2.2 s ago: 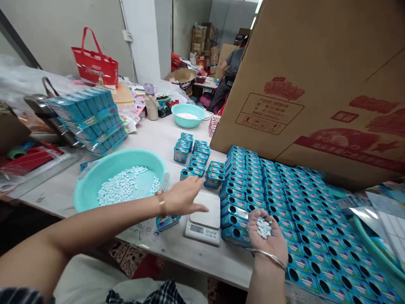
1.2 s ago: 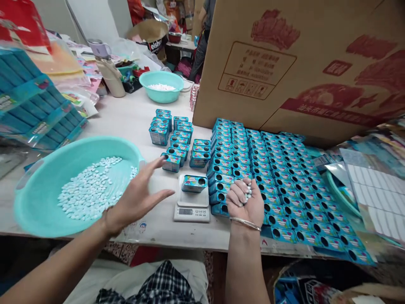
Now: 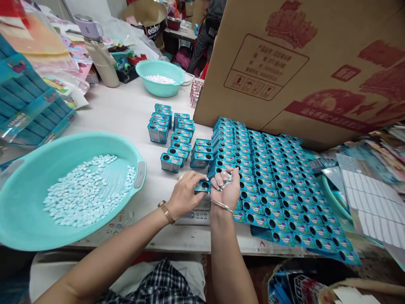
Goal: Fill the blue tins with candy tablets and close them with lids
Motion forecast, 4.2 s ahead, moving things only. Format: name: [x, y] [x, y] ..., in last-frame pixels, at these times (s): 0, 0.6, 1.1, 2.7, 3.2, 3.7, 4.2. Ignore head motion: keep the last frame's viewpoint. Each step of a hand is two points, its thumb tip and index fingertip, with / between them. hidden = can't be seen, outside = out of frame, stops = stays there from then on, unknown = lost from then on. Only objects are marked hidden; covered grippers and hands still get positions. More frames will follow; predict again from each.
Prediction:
blue candy tin: [202, 187] [222, 187] [225, 189] [213, 188] [207, 188] [201, 189] [197, 189]
handful of candy tablets: [225, 179] [229, 194] [226, 194] [222, 196] [234, 197] [248, 199] [253, 197]
left hand: [204, 191]/[208, 181] [214, 188]/[222, 179] [212, 187]/[223, 183] [200, 186]/[210, 183] [202, 181]/[211, 182] [204, 193]/[204, 182] [157, 208]/[149, 182]
right hand: [237, 165]/[229, 171] [237, 179]/[235, 182] [232, 179]/[231, 181] [226, 179]/[225, 180] [214, 177]/[209, 178] [254, 181]/[252, 183] [257, 183]/[257, 184]

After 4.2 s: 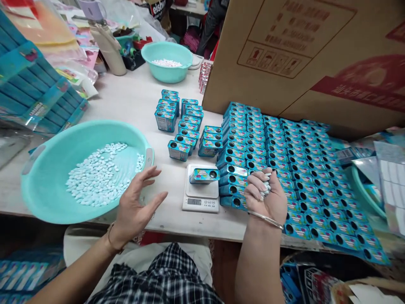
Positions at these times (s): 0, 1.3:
left hand: [163, 192]/[155, 167] [199, 183]/[198, 160]
right hand: [271, 171]/[271, 171] [234, 167]/[227, 164]

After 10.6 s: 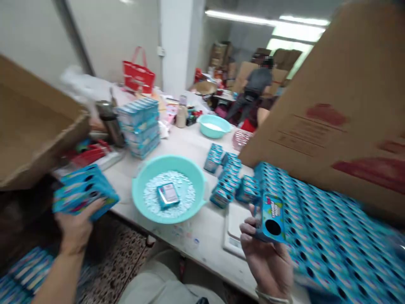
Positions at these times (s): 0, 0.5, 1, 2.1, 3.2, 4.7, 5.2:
blue candy tin: [271, 216] [206, 192] [163, 203] [154, 198] [128, 195] [136, 187] [166, 191]
blue candy tin: [168, 195] [168, 195] hidden [173, 183] [119, 181] [130, 174] [166, 180]
bunch of three blue tins: [84, 192] [106, 182] stops
handful of candy tablets: hidden hidden hidden hidden hidden [172, 187] [181, 176]
left hand: [109, 190]/[98, 183] [120, 195]/[103, 180] [142, 224]/[129, 195] [158, 203]/[154, 178] [126, 185]/[118, 180] [145, 184]/[122, 174] [171, 193]/[163, 175]
right hand: [272, 230]/[258, 213] [212, 193]/[206, 193] [171, 198]/[166, 203] [173, 185]/[168, 177] [153, 214]/[154, 211] [175, 175]/[172, 178] [189, 163]/[185, 163]

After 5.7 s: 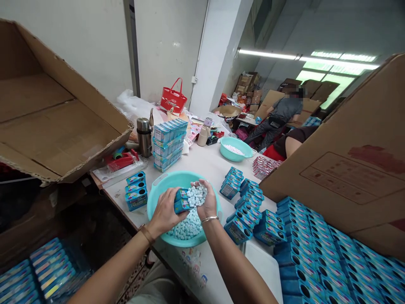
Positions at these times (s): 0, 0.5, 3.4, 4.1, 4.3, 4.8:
blue candy tin: [182, 206] [184, 207] [169, 197] [182, 208] [184, 209] [181, 205]
blue candy tin: [182, 195] [184, 197] [165, 186] [181, 198] [183, 199] [181, 196]
handful of candy tablets: hidden hidden [180, 219] [196, 196] stops
left hand: [187, 212]/[185, 191] [187, 212]/[186, 189] [174, 197]/[158, 182] [188, 213]/[182, 193] stops
right hand: [204, 181]/[201, 181] [201, 181]/[198, 182] [177, 203]/[175, 208] [203, 183]/[202, 182] [202, 182]/[201, 181] [198, 180]/[197, 180]

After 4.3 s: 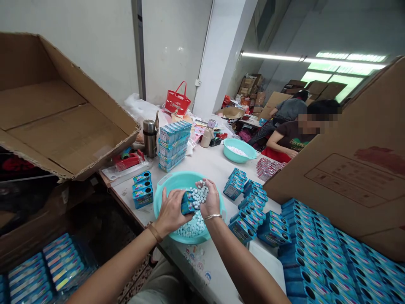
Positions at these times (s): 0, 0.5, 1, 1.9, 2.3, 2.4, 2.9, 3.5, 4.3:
blue candy tin: [189, 207] [186, 203] [185, 207] [189, 208] [177, 208] [185, 209] [231, 250] [283, 274] [237, 261]
blue candy tin: [189, 197] [186, 193] [187, 196] [192, 197] [185, 193] [191, 195] [246, 229] [309, 269] [305, 275]
left hand: [193, 211]/[188, 191] [191, 211]/[187, 190] [191, 212]/[184, 192] [191, 214]/[191, 193] [184, 214]/[177, 189] [191, 218]/[183, 190] [240, 266]/[225, 214] [290, 289]/[286, 274] [238, 268]/[230, 236]
right hand: [206, 181]/[205, 180] [202, 179]/[201, 179] [205, 182]/[204, 182] [194, 188]/[191, 196] [212, 186]/[202, 187] [206, 191]/[194, 188] [306, 241]/[294, 238] outside [371, 297]/[352, 288]

